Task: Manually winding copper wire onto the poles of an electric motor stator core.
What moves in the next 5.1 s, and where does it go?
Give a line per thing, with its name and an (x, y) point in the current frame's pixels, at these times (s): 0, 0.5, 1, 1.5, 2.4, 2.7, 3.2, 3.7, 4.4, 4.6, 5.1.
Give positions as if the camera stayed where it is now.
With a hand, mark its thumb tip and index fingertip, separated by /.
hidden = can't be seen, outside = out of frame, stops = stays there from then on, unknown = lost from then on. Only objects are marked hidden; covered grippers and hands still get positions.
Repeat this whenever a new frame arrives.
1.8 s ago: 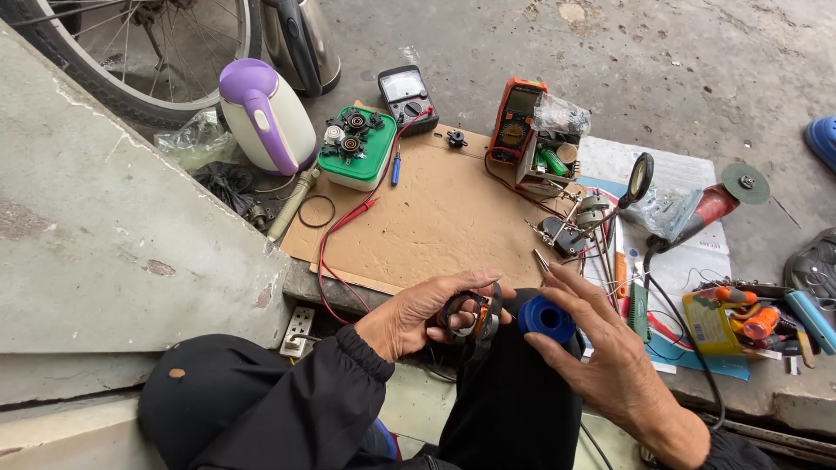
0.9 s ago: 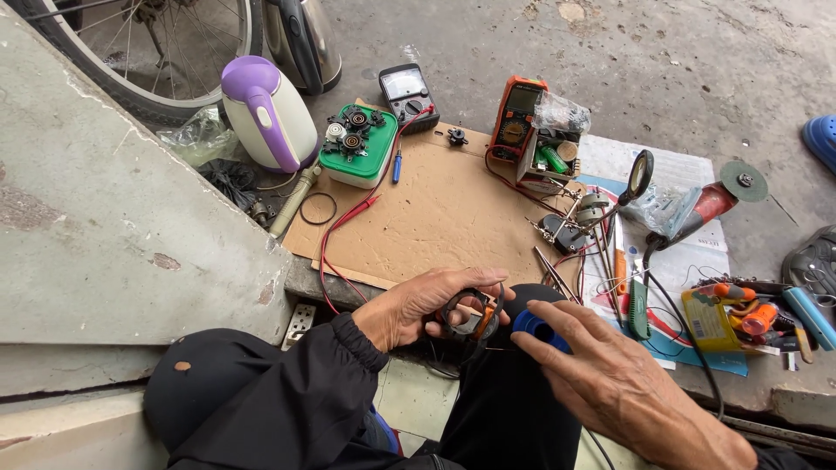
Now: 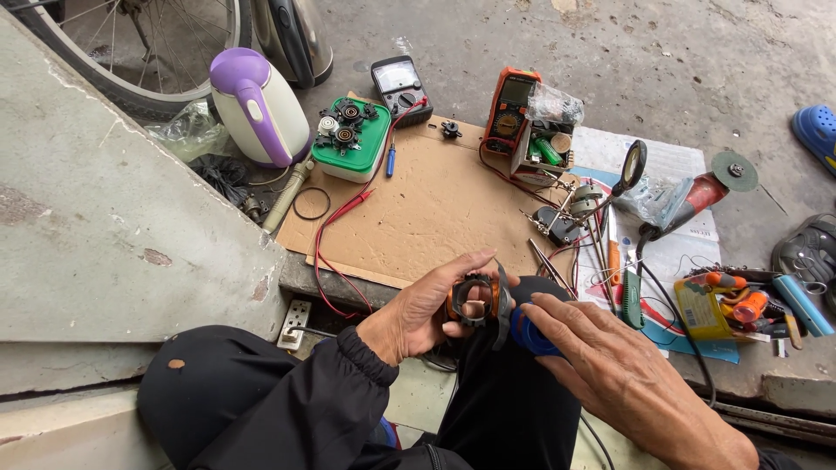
black stator core with copper windings: (479, 300) (445, 249) (418, 191) (412, 183) (410, 191) (385, 155) (379, 151) (412, 212) (383, 147) (377, 138) (391, 160)
blue spool of copper wire: (530, 330) (480, 304) (456, 255) (448, 138) (446, 137) (423, 175) (410, 211) (442, 140) (415, 203) (406, 228) (420, 191)
left hand: (485, 251)/(512, 279) (434, 220)/(442, 224) (406, 178)/(419, 173) (408, 162)/(417, 164) (398, 161)/(416, 164) (366, 122)/(380, 132) (367, 135)/(371, 133) (412, 190)/(413, 192) (363, 120)/(375, 124) (355, 114)/(366, 118) (382, 144)/(381, 141)
right hand: (547, 366)/(529, 307) (495, 345)/(487, 281) (460, 291)/(463, 229) (457, 177)/(456, 108) (452, 162)/(457, 117) (428, 199)/(430, 148) (427, 241)/(411, 189) (453, 173)/(456, 117) (425, 221)/(418, 176) (421, 253)/(407, 207) (435, 232)/(425, 157)

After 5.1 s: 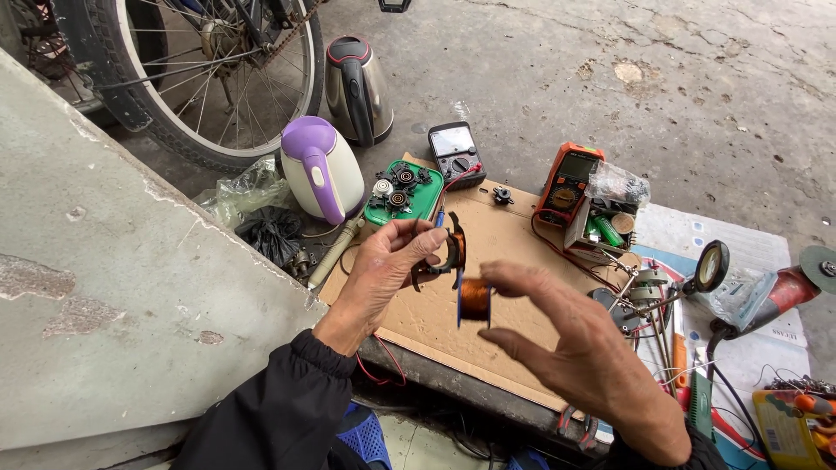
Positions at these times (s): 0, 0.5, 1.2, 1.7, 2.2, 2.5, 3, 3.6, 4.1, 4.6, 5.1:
black stator core with copper windings: (443, 251) (464, 307) (417, 222) (447, 299) (451, 323) (431, 244) (423, 246) (464, 372) (434, 245) (457, 328) (452, 424)
blue spool of copper wire: (474, 300) (509, 230) (446, 304) (482, 255) (488, 252) (452, 300) (449, 326) (513, 266) (454, 352) (515, 317) (504, 305)
left hand: (436, 238)/(433, 227) (465, 284)/(474, 286) (395, 206)/(412, 207) (453, 278)/(452, 272) (447, 304)/(463, 292) (416, 228)/(428, 216) (408, 229)/(412, 224) (467, 366)/(470, 340) (417, 233)/(426, 227) (453, 312)/(456, 306) (447, 400)/(466, 390)
right hand: (487, 344)/(483, 267) (508, 269)/(534, 206) (464, 336)/(457, 280) (488, 295)/(504, 242) (494, 287)/(507, 229) (472, 331)/(463, 274) (468, 365)/(466, 302) (516, 296)/(533, 247) (471, 392)/(466, 324) (522, 357)/(551, 307) (513, 338)/(521, 286)

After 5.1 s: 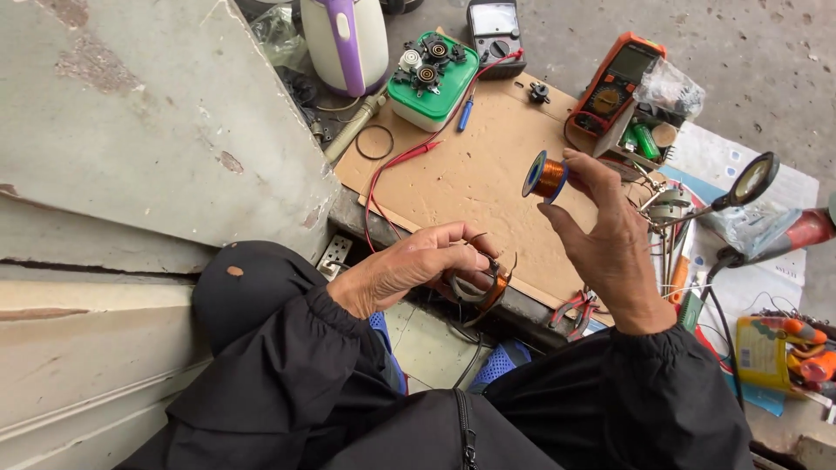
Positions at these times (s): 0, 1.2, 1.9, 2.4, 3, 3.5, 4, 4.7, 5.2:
black stator core with copper windings: (475, 282) (473, 245) (482, 255) (483, 253) (480, 252) (482, 263) (482, 254) (477, 245) (478, 229)
blue spool of copper wire: (546, 178) (496, 298) (534, 267) (535, 255) (524, 256) (522, 256) (523, 251) (505, 277) (490, 295)
left hand: (476, 257)/(492, 256) (482, 217)/(495, 229) (487, 230)/(496, 233) (487, 226)/(500, 229) (498, 238)/(492, 238) (500, 232)/(502, 239) (463, 211)/(483, 231) (457, 201)/(472, 227) (483, 220)/(478, 212)
right hand: (546, 214)/(570, 156) (509, 333)/(511, 271) (540, 302)/(553, 242) (529, 285)/(549, 237) (510, 286)/(533, 234) (511, 284)/(541, 233) (510, 280)/(535, 235) (518, 267)/(505, 267) (509, 268)/(499, 296)

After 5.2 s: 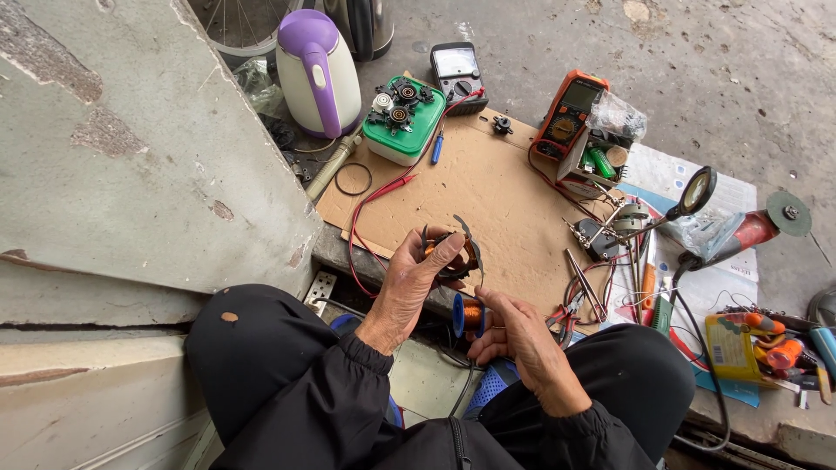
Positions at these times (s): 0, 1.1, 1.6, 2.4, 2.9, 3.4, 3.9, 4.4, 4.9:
black stator core with copper windings: (452, 255) (435, 256) (426, 254) (423, 255) (426, 259) (440, 265) stops
blue spool of copper wire: (469, 317) (437, 321) (431, 322) (428, 326) (431, 323) (449, 315) (444, 307) (431, 301) (436, 300)
left hand: (456, 245)/(451, 238) (427, 239)/(427, 237) (411, 233)/(415, 236) (408, 231)/(413, 245) (415, 234)/(418, 245) (446, 251)/(438, 244) (442, 258)/(437, 250) (424, 251)/(422, 250) (426, 251)/(423, 254)
right hand: (485, 289)/(478, 317) (456, 296)/(443, 317) (444, 301)/(430, 301) (438, 329)/(431, 297) (434, 350)/(442, 296) (469, 296)/(456, 314) (455, 293)/(460, 288) (427, 333)/(440, 278) (418, 326)/(446, 277)

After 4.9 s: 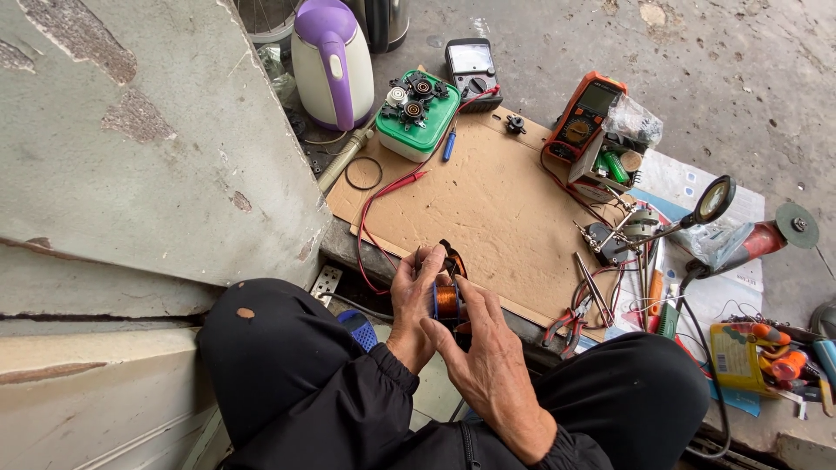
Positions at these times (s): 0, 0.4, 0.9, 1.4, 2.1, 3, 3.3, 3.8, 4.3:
black stator core with copper windings: (447, 262) (449, 261) (456, 276) (476, 314) (475, 298) (470, 303) (468, 309) (483, 285) (507, 235)
blue spool of copper wire: (447, 302) (456, 304) (503, 283) (527, 242) hidden (490, 263) (492, 256) (537, 211) (544, 208)
left hand: (437, 252)/(432, 255) (442, 251)/(439, 251) (460, 249)/(453, 254) (501, 290)/(500, 296) (490, 286)/(475, 270) (483, 291)/(476, 269) (486, 296)/(467, 273) (500, 260)/(493, 264) (520, 220)/(518, 209)
right hand: (428, 327)/(457, 279) (472, 334)/(451, 277) (523, 309)/(489, 280) (552, 269)/(523, 242) (502, 275)/(476, 261) (494, 274)/(490, 250) (492, 269)/(498, 245) (536, 232)/(551, 190) (538, 233)/(560, 177)

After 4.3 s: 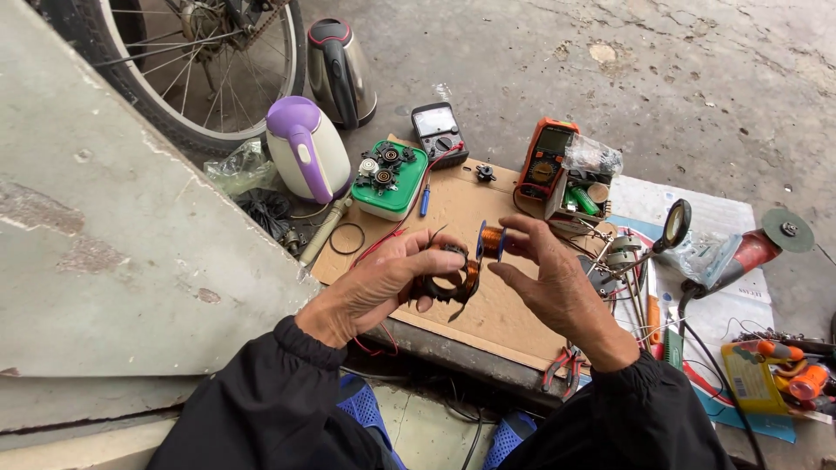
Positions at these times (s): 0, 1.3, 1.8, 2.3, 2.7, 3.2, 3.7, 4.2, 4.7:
black stator core with copper windings: (451, 275) (428, 234) (446, 264) (470, 285) (455, 233) (431, 207) (472, 277) (443, 202) (441, 211)
blue spool of copper wire: (491, 243) (451, 325) (483, 229) (509, 196) (493, 241) (469, 312) (505, 166) (490, 246) (466, 279)
left hand: (456, 261)/(460, 249) (418, 219)/(422, 220) (444, 252)/(445, 245) (464, 280)/(471, 258) (442, 226)/(447, 212) (420, 206)/(418, 194) (466, 268)/(473, 252) (422, 194)/(433, 187) (428, 209)/(428, 194)
right hand: (489, 267)/(501, 213) (461, 361)/(454, 298) (490, 272)/(498, 203) (510, 225)/(526, 177) (493, 263)/(494, 217) (491, 354)/(473, 286) (507, 207)/(518, 141) (501, 268)/(491, 219) (486, 322)/(474, 257)

